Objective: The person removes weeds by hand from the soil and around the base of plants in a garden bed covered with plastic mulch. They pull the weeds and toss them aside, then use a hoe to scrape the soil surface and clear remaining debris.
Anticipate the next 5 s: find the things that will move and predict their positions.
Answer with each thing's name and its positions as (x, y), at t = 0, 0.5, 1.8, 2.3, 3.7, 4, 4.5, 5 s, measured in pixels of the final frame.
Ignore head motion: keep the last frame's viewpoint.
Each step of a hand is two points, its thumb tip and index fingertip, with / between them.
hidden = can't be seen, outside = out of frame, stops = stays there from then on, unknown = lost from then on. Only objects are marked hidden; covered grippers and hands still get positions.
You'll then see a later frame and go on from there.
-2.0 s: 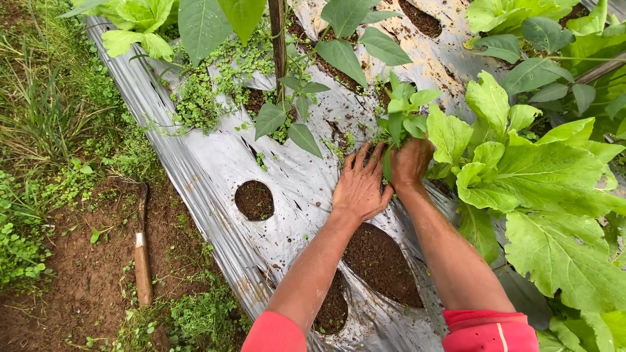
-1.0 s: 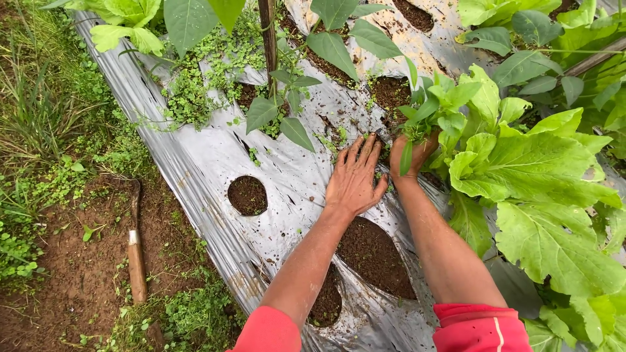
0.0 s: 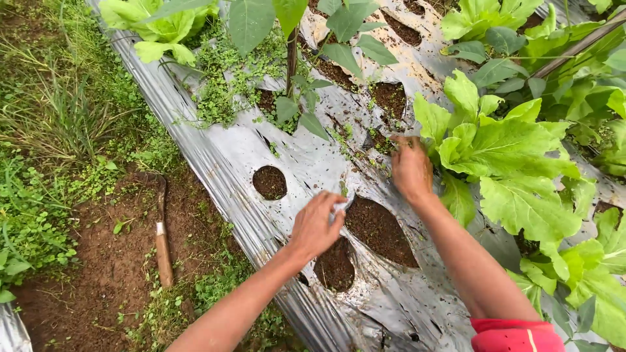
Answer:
small bunch of weed sprigs: (343, 137) (342, 133) (380, 153) (406, 133) (396, 105) (383, 95) (380, 83) (387, 83)
left hand: (340, 216)/(346, 203) (335, 182)/(336, 172) stops
right hand: (393, 160)/(391, 143) (345, 147)/(353, 127) (387, 158)/(382, 156) (405, 142)/(402, 137) (393, 110)/(391, 107) (382, 98)/(380, 95) (371, 90)/(381, 80) (372, 88)/(391, 81)

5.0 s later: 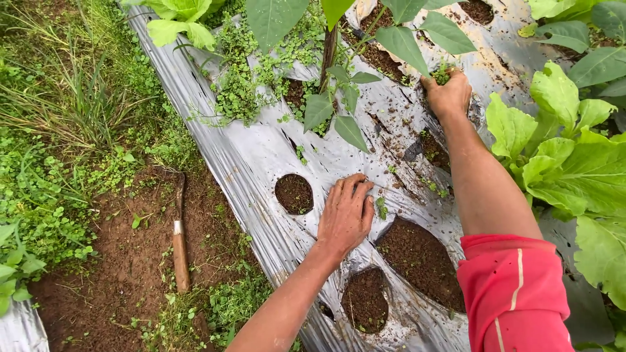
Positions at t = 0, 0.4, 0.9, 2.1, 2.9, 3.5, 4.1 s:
small bunch of weed sprigs: (442, 72) (435, 58) (424, 53) hidden outside outside hidden
left hand: (370, 200)/(373, 186) (369, 200)/(371, 187) (367, 201)/(370, 187) outside outside (266, 348)/(269, 349) outside/(260, 321)
right hand: (423, 79)/(448, 71) (412, 72)/(426, 54) (419, 82)/(431, 52) outside outside outside (380, 300)/(389, 311)

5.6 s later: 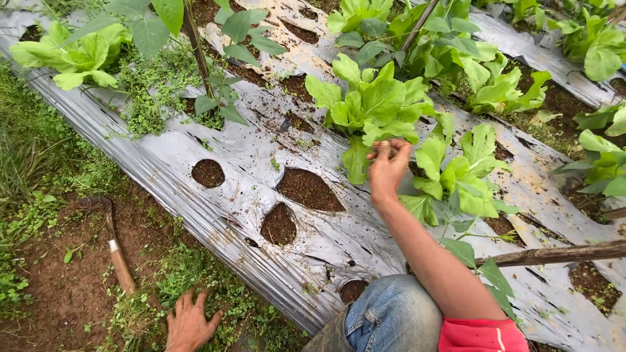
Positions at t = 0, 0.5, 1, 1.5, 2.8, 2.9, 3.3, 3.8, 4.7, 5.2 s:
left hand: (224, 311)/(205, 289) (206, 332)/(183, 310) (216, 324)/(185, 290) (198, 324)/(187, 301) (205, 309)/(181, 287) (197, 304)/(177, 282) (177, 343)/(181, 336) (177, 345)/(191, 339) (206, 302)/(183, 284) (186, 325)/(183, 300)
right hand: (385, 145)/(388, 140) (232, 347)/(213, 318) (236, 330)/(227, 307) (238, 326)/(224, 302) (238, 318)/(225, 295) stops

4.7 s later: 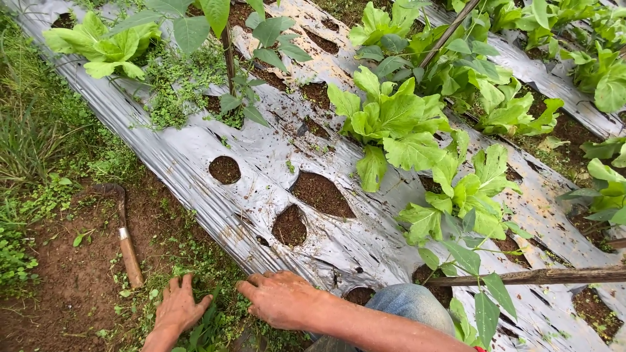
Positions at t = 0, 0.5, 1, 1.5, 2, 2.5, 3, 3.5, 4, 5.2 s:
clump of trailing small-leaved weeds: (191, 97) (191, 97) (191, 97) (191, 97) (191, 97) (191, 97) (191, 97) (191, 97) (191, 97) (218, 117)
left hand: (212, 296)/(190, 276) (189, 318)/(188, 293) (199, 304)/(187, 292) (201, 295)/(191, 282) (26, 294)/(1, 284) outside (4, 351)/(2, 341) (33, 348)/(22, 338) (92, 301)/(93, 289) (221, 90)/(222, 90)
right hand: (251, 312)/(238, 285) (252, 310)/(242, 286) (241, 319)/(228, 293) (239, 329)/(227, 293) (207, 279)/(204, 260) (191, 238)/(187, 233) (166, 261)/(165, 258) (158, 210)/(152, 210) (245, 133)/(244, 125) (264, 103)/(270, 95)

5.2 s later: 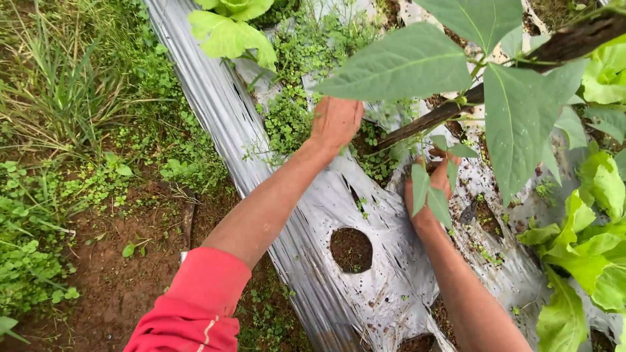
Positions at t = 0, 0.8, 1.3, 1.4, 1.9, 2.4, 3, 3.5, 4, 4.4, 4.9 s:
clump of trailing small-leaved weeds: (342, 149) (358, 63) (352, 57) (353, 59) (359, 66) (348, 152) (372, 178) (368, 175) (385, 199) (361, 162) (365, 161)
left hand: (359, 108)/(361, 107) (405, 95)/(400, 91) (367, 89)/(358, 65) (365, 100)/(364, 73) (360, 76)/(357, 72) (342, 127)/(353, 113) (356, 163)/(364, 159) (349, 159)/(362, 157) (373, 173)/(383, 165) (356, 138)/(366, 129) (349, 119)/(353, 102)
right hand: (424, 161)/(439, 153) (408, 160)/(435, 147) (412, 161)/(418, 153) (410, 161)/(417, 153) (407, 161)/(410, 156) (394, 162)/(402, 157) (395, 169)/(393, 161) (403, 170)/(404, 164) (402, 165)/(404, 165) (401, 165)/(404, 161) (396, 165)/(405, 151)

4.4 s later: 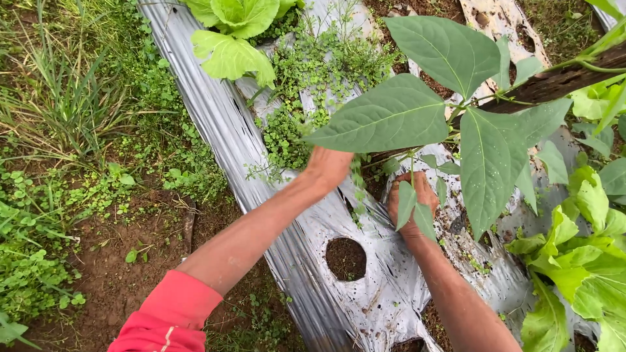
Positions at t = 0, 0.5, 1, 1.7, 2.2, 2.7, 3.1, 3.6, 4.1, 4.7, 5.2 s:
clump of trailing small-leaved weeds: (358, 181) (362, 180) (364, 190) (344, 163) (306, 122) (324, 81) (338, 164) (304, 151) (303, 154) (290, 155) (298, 149)
left hand: (353, 159)/(363, 150) (346, 140)/(351, 124) (340, 139)/(344, 128) (337, 155)/(336, 128) (300, 125)/(302, 104) (343, 83)/(337, 81) (333, 132)/(343, 124) (319, 156)/(298, 123) (284, 160)/(293, 136) (263, 156)/(272, 135) (275, 154)/(287, 140)
right hand: (396, 183)/(399, 180) (391, 183)/(400, 170) (378, 179)/(392, 169) (370, 196)/(369, 190) stops

